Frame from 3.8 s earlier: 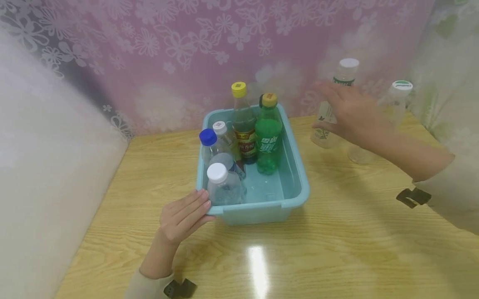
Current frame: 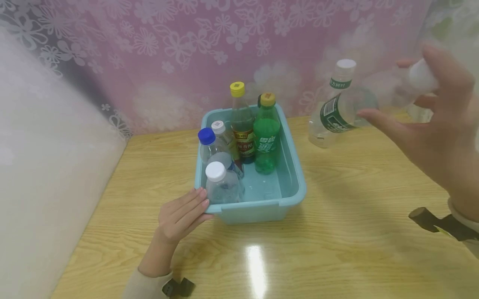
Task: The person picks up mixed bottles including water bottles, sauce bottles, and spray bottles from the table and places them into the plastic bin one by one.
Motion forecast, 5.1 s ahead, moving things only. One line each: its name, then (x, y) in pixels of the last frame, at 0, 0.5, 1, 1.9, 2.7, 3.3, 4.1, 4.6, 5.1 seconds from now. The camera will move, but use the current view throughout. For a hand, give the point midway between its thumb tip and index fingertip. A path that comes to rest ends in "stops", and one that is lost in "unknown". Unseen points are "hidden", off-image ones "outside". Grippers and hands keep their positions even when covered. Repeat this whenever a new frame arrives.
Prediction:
clear water bottle with dark green label: hidden hidden (316, 128) (276, 140) (270, 162) stops

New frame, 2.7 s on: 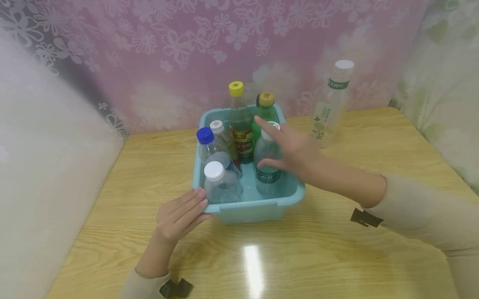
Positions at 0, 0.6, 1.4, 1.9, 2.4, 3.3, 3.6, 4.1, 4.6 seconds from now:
clear tea bottle with white cap and green neck band: (329, 105) (329, 105) (329, 105) (329, 105) (329, 105) (330, 106) (331, 109) (332, 115) (333, 127)
right hand: (262, 143) (262, 144) (292, 113) (313, 93) (330, 70) (334, 72) (334, 76) (336, 82) (337, 94)

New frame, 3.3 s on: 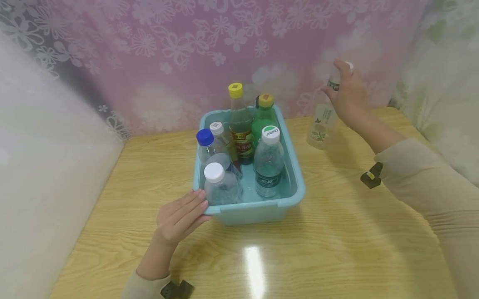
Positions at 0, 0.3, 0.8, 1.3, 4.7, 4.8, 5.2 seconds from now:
clear tea bottle with white cap and green neck band: (329, 107) (329, 110) (330, 116) (332, 127) hidden hidden (274, 165)
right hand: (333, 73) (334, 77) (335, 82) (336, 94) unknown

